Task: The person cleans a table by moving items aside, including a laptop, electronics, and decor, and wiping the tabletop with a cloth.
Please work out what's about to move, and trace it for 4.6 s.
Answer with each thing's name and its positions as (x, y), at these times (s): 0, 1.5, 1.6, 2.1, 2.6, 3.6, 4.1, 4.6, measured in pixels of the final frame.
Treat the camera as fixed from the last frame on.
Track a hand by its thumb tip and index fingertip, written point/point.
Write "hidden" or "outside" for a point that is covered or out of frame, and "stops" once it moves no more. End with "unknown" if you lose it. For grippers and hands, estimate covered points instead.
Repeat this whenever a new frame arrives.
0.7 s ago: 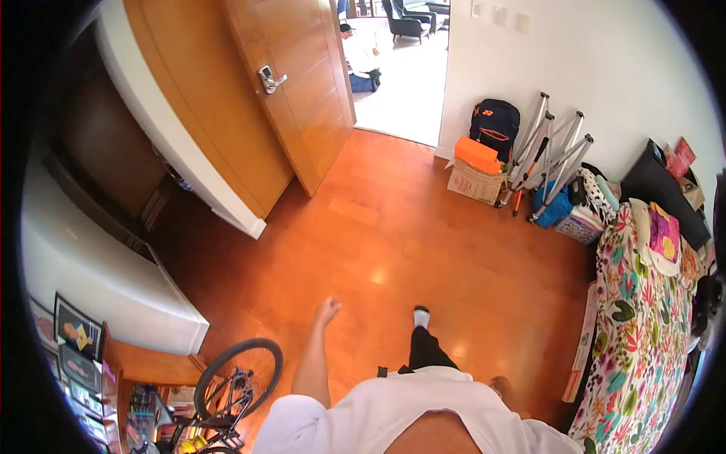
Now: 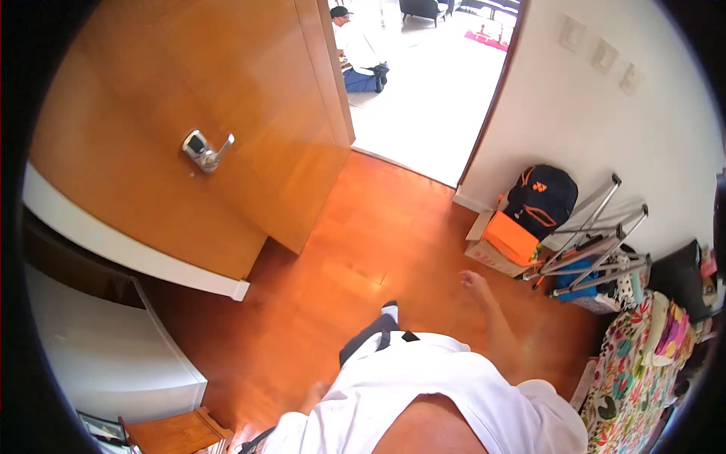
left hand: (329, 378)/(331, 383) (428, 42)/(431, 42) (437, 47)/(440, 48) (458, 62)/(458, 62) (537, 49)/(538, 49) (602, 85)/(603, 87) (611, 98)/(610, 99) (636, 118)/(636, 118)
right hand: (463, 280)/(461, 278) (473, 104)/(474, 108) (483, 93)/(484, 98) (525, 82)/(526, 84) (531, 91)/(530, 95) (601, 109)/(600, 111) (636, 135)/(635, 137) (646, 136)/(645, 138)

